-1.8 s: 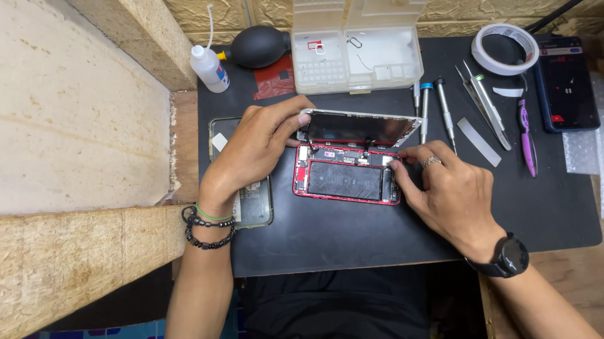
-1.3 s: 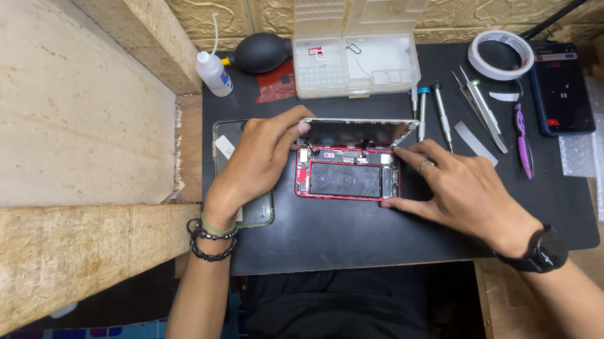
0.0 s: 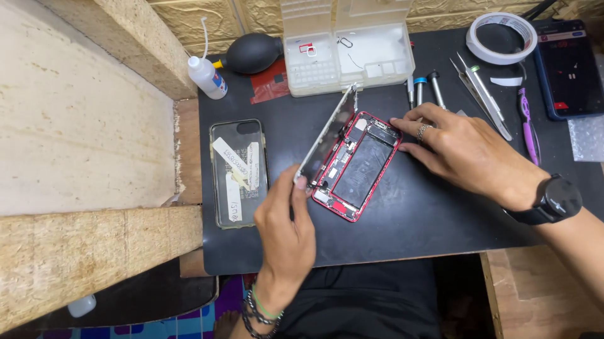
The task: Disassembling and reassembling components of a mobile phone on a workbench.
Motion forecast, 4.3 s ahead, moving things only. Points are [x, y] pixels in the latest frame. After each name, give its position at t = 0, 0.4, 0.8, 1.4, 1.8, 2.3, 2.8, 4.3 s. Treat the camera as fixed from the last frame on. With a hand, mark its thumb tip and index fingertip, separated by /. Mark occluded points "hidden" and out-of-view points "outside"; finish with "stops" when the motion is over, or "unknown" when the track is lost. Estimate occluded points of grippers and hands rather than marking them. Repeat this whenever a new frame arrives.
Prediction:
opened red phone with white-framed screen: [349, 162] [354, 165] [362, 164] [363, 166] [362, 170] stops
left hand: [297, 182]/[308, 173] [312, 204]/[315, 188] [342, 218]/[340, 199] [348, 221]/[339, 202] [351, 221]/[337, 189] stops
right hand: [403, 148]/[390, 120] [415, 139]/[387, 117] [398, 127]/[383, 109] [384, 133]/[380, 118] [356, 157]/[356, 150] [353, 154]/[367, 157] [353, 152]/[371, 156] [356, 158]/[365, 160]

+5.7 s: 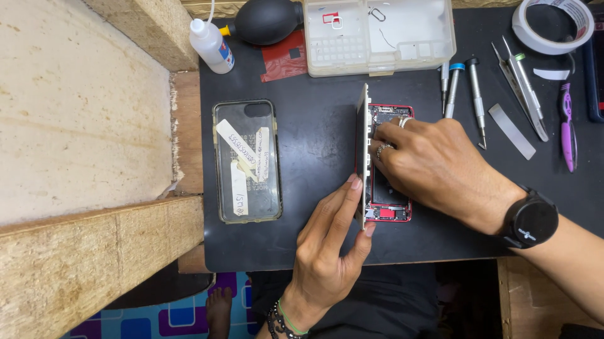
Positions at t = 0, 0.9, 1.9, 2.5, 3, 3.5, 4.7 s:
right hand: [386, 152]/[394, 160] [394, 138]/[372, 101] [377, 147]/[370, 138] [375, 139]/[376, 140] [378, 132]/[371, 138] [370, 129]/[381, 133] [406, 229]/[392, 99]

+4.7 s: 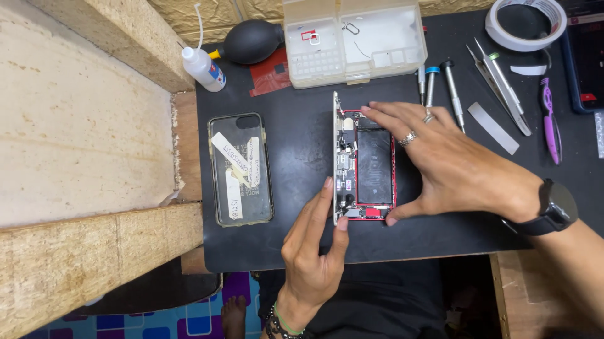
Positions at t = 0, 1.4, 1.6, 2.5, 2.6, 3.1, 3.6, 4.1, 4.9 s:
opened red phone with white-framed screen: [362, 165] [381, 179] [385, 186] [389, 194] [390, 195] [392, 194] [384, 190] [372, 169] [373, 166]
left hand: [342, 219]/[328, 187] [328, 201]/[335, 171] [331, 200]/[342, 172] [328, 196]/[346, 174] [327, 196]/[346, 174] [327, 188]/[349, 170] [325, 168]/[351, 157] [337, 113]/[358, 120] [341, 105]/[362, 108]
right hand: [390, 229]/[364, 109] [383, 254]/[416, 132] [379, 258]/[425, 142] [422, 226]/[432, 99] [423, 227]/[432, 104] [421, 231]/[437, 127] [407, 227]/[442, 121] [373, 214]/[443, 157] [420, 165]/[442, 126]

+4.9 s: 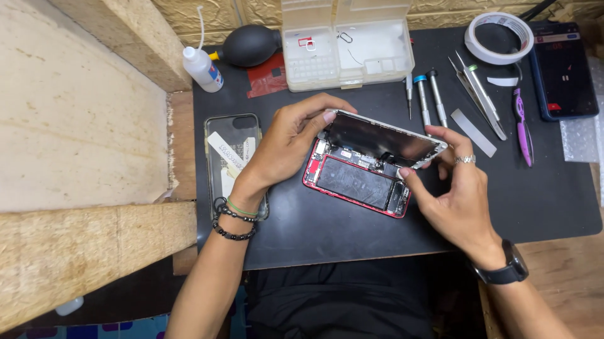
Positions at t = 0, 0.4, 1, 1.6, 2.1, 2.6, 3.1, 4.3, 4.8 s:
right hand: [408, 169]/[428, 133] [411, 161]/[429, 122] [391, 160]/[411, 159] [387, 159]/[390, 159] [380, 150]/[387, 162] [378, 151]/[382, 161] [379, 151]/[382, 164] [395, 160]/[405, 163] [413, 157]/[433, 140]

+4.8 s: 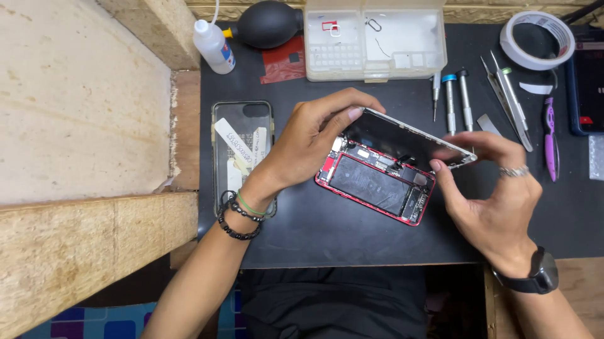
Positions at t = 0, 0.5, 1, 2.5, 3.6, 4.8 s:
opened red phone with white-framed screen: [381, 171] [349, 178] [377, 169] [381, 174] [374, 181] [376, 177]
left hand: [360, 106]/[382, 113] [348, 109]/[371, 113] [355, 103]/[369, 110] [319, 183]/[332, 116] [308, 184]/[323, 114] [298, 194]/[310, 167]
right hand: [441, 157]/[468, 141] [352, 145]/[364, 126] [409, 228]/[459, 170] [435, 171]/[440, 170] [428, 183]/[433, 176] [430, 185]/[434, 182]

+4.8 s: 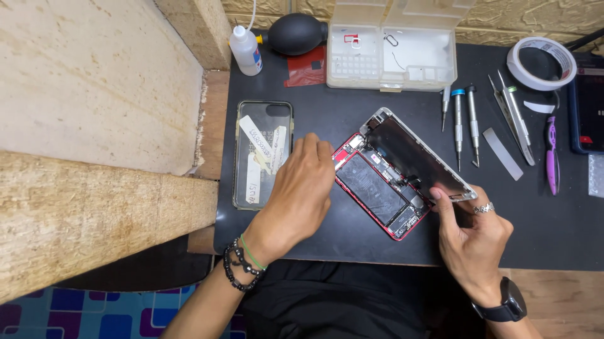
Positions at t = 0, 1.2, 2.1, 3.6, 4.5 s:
opened red phone with white-framed screen: [387, 181] [404, 183] [400, 187] [396, 180] [402, 184]
left hand: [313, 193]/[327, 167] [382, 146]/[383, 134] [393, 154]/[384, 139] [367, 148]/[388, 118] [395, 150]/[397, 137]
right hand: [437, 192]/[440, 189] [438, 207]/[449, 216] [432, 209]/[445, 220] [428, 212]/[443, 235] [431, 210]/[446, 237]

